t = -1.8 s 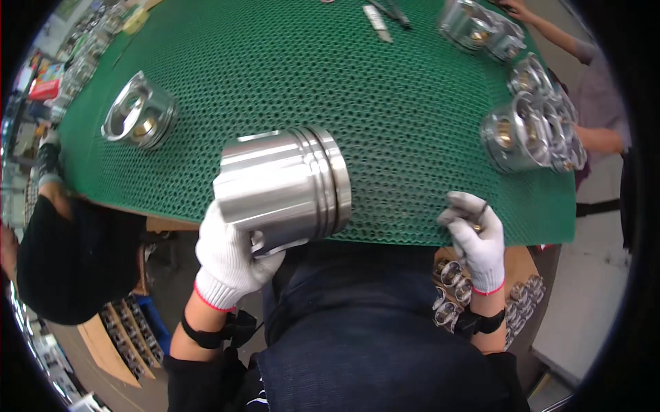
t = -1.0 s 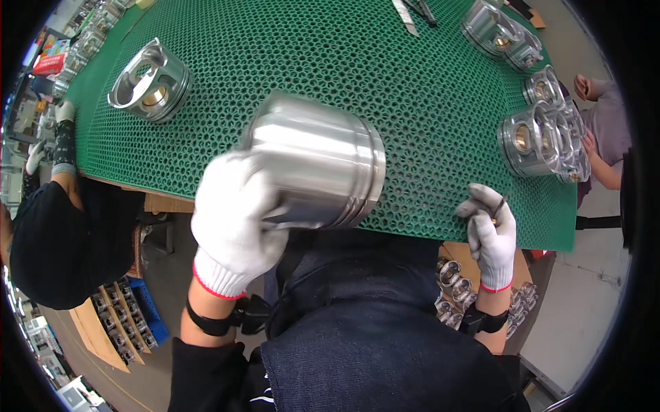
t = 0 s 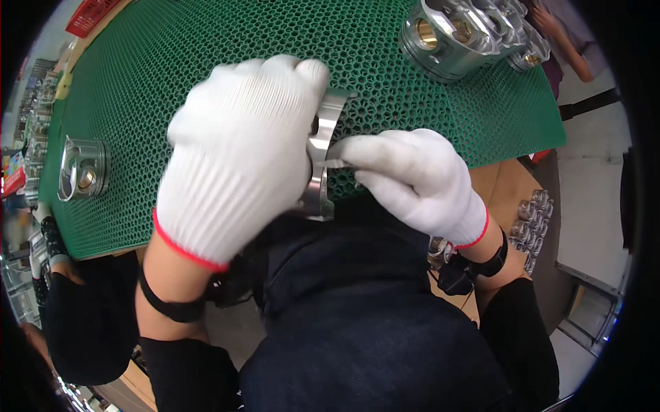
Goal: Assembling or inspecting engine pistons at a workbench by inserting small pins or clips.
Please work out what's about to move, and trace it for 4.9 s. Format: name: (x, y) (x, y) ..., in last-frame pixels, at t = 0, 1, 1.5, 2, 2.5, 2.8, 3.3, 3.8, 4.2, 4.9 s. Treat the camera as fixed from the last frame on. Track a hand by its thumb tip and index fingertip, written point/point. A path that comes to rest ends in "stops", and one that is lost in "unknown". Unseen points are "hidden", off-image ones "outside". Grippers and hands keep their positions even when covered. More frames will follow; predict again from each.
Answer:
silver engine piston: (304, 154) (251, 137) (315, 153) (303, 125) (203, 142) (189, 149) (103, 104) (98, 101) stops
silver engine piston: (445, 39) (445, 39) (445, 39) (445, 39) (445, 39) (445, 39) (445, 39) (436, 32) (240, 122) (263, 185)
slim metal scraper tool: (338, 164) (416, 197) (357, 127) (355, 170) (393, 146) (390, 121) (479, 97) (475, 96) (491, 104) (398, 131)
left hand: (308, 118)/(310, 76) (218, 159)/(188, 116) (311, 138)/(324, 83) (305, 63)/(312, 53) (175, 158)/(139, 113) (193, 253)/(177, 208) (104, 125)/(94, 97) (402, 30)/(417, 27) (237, 149)/(223, 124) (238, 221)/(212, 183)
right hand: (364, 174)/(342, 154) (412, 192)/(382, 188) (365, 138)/(361, 150) (364, 174)/(388, 163) (402, 156)/(410, 153) (400, 127)/(416, 128) (481, 107)/(487, 109) (477, 107)/(484, 107) (493, 108)/(493, 101) (398, 137)/(400, 130)

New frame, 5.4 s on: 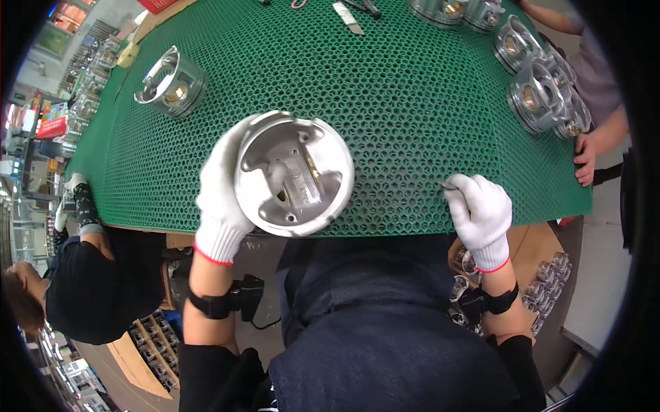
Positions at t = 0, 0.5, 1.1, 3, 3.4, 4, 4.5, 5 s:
silver engine piston: (293, 174) (397, 206) (376, 168) (391, 165) (285, 155) (238, 156) (139, 148) (139, 148)
silver engine piston: (537, 98) (537, 98) (537, 98) (537, 98) (537, 98) (537, 98) (535, 95) (374, 201)
slim metal scraper tool: (450, 186) (414, 200) (411, 219) (410, 221) (537, 266) (536, 169) (528, 130) (506, 148)
left hand: (271, 160)/(257, 121) (385, 204)/(404, 165) (396, 117)/(410, 101) (391, 124)/(403, 100) (237, 198)/(217, 144) (230, 205)/(215, 163) (189, 181)/(183, 150) (351, 239)/(334, 162)
right hand: (447, 191)/(453, 185) (416, 210)/(416, 216) (419, 226)/(439, 220) (421, 225)/(426, 216) unknown

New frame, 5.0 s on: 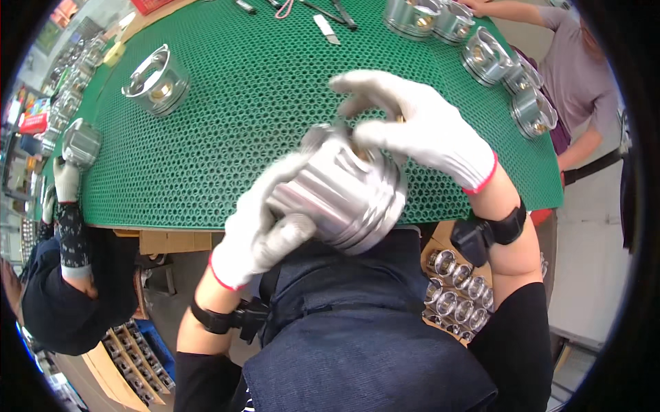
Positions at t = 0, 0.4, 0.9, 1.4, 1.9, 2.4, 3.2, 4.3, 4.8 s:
silver engine piston: (340, 191) (301, 157) (299, 166) (356, 197) (372, 184) (353, 168) (306, 155) (386, 177) (334, 154)
slim metal scraper tool: (469, 144) (442, 163) (462, 169) (409, 209) (395, 180) (386, 212) hidden (406, 200) hidden
left hand: (319, 224)/(302, 157) (320, 202)/(308, 175) (274, 201)/(279, 171) (355, 187)/(380, 150) (377, 160)/(391, 125) (371, 118)/(383, 107) (257, 177)/(241, 139) (398, 150)/(408, 125) (325, 134)/(323, 62)
right hand: (368, 135)/(343, 88) (436, 160)/(419, 141) (471, 156)/(453, 141) (419, 216)/(407, 201) (401, 191)/(399, 178) (411, 217)/(408, 207) (426, 243)/(410, 258) (411, 207)/(421, 205) (594, 251)/(600, 245)

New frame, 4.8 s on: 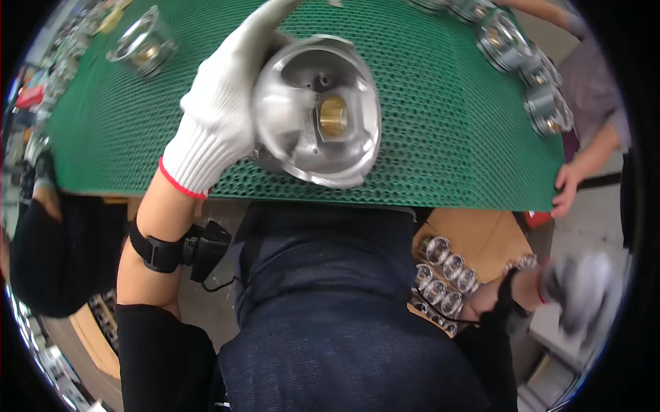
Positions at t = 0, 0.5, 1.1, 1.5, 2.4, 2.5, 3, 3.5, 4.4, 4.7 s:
silver engine piston: (317, 112) (265, 109) (125, 116) (117, 104) hidden hidden hidden hidden hidden hidden
silver engine piston: (549, 110) (549, 110) (549, 110) (535, 111) (274, 136) (266, 148) (210, 159) (263, 128) (356, 161) (356, 142)
slim metal scraper tool: hidden hidden (558, 139) (562, 114) (459, 140) (460, 140) (466, 138) (455, 169) (390, 153) (380, 161)
left hand: (312, 93)/(315, 17) (241, 228)/(255, 172) (131, 146)/(126, 117) (175, 167)/(165, 140) (286, 234)/(257, 138) (276, 254)/(236, 145) (210, 203)/(194, 162) (255, 168)/(272, 138) (355, 158)/(379, 108) (372, 110)/(379, 83)
right hand: (596, 268)/(603, 263) outside (547, 136)/(544, 127) (555, 110)/(553, 103) (450, 160)/(431, 145) (452, 164)/(431, 147) (459, 164)/(441, 147) (469, 151)/(454, 114) (389, 164)/(385, 168) (381, 173)/(394, 176)

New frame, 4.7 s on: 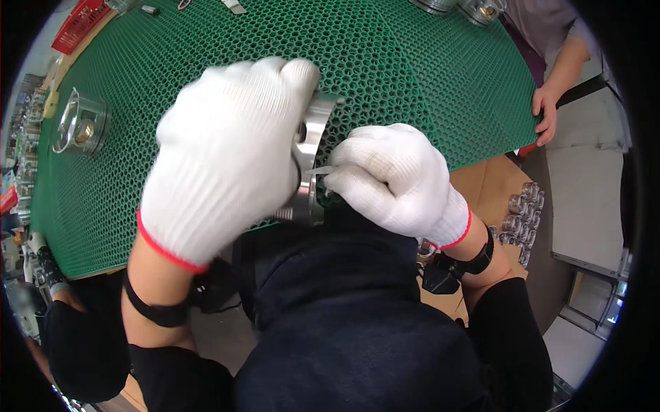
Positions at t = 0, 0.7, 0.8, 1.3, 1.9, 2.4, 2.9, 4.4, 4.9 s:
silver engine piston: (294, 157) (202, 152) (204, 166) (235, 163) (303, 177) (285, 153) (178, 181) (76, 173) (76, 173)
silver engine piston: (434, 4) (434, 4) (434, 4) (434, 4) (434, 4) (434, 4) (434, 4) (405, 1) (227, 199)
slim metal scraper tool: (325, 170) (369, 206) (374, 210) (396, 228) (336, 140) hidden hidden (457, 25) (282, 75)
left hand: (297, 118)/(295, 84) (166, 145)/(134, 111) (225, 199)/(133, 157) (197, 180)/(173, 135) (292, 164)/(305, 107) (282, 104)/(296, 68) (191, 275)/(154, 220) (199, 222)/(183, 191) (196, 246)/(176, 183)
right hand: (328, 184)/(346, 180) (390, 215)/(387, 217) (383, 228)/(375, 230) (396, 236)/(383, 248) (338, 156)/(330, 176) (359, 179)/(362, 171) (397, 135)/(398, 131) outside (270, 77)/(265, 93)

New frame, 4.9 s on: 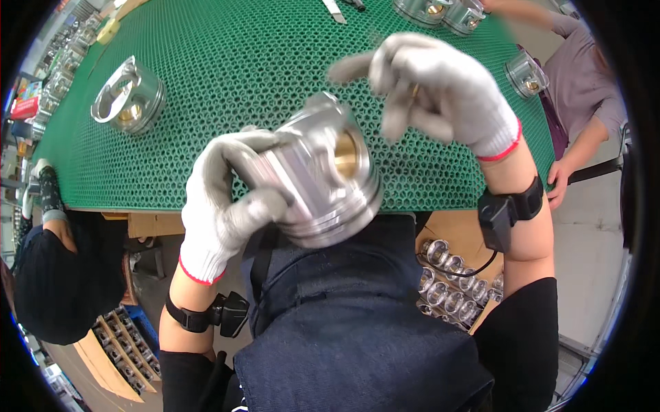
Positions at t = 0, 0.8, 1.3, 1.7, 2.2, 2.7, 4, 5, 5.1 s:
silver engine piston: (315, 173) (284, 133) (284, 127) (379, 181) (375, 157) (373, 144) (265, 142) (376, 182) (376, 181)
slim metal scraper tool: (414, 95) (462, 169) (475, 165) (409, 185) (392, 179) (403, 204) (344, 303) (402, 172) (398, 170)
left hand: (289, 202)/(263, 143) (291, 175)/(275, 144) (275, 122)/(244, 83) (360, 179)/(390, 131) (382, 123)/(387, 102) (391, 92)/(393, 90) (247, 180)/(197, 126) (361, 171)/(390, 131) (362, 171)/(391, 132)
right hand: (406, 92)/(393, 102) (466, 169)/(450, 178) (482, 164)/(461, 170) (418, 192)/(406, 196) (397, 188)/(409, 187) (409, 208)/(420, 203) (317, 404)/(252, 388) (406, 189)/(394, 190) (403, 183)/(392, 185)

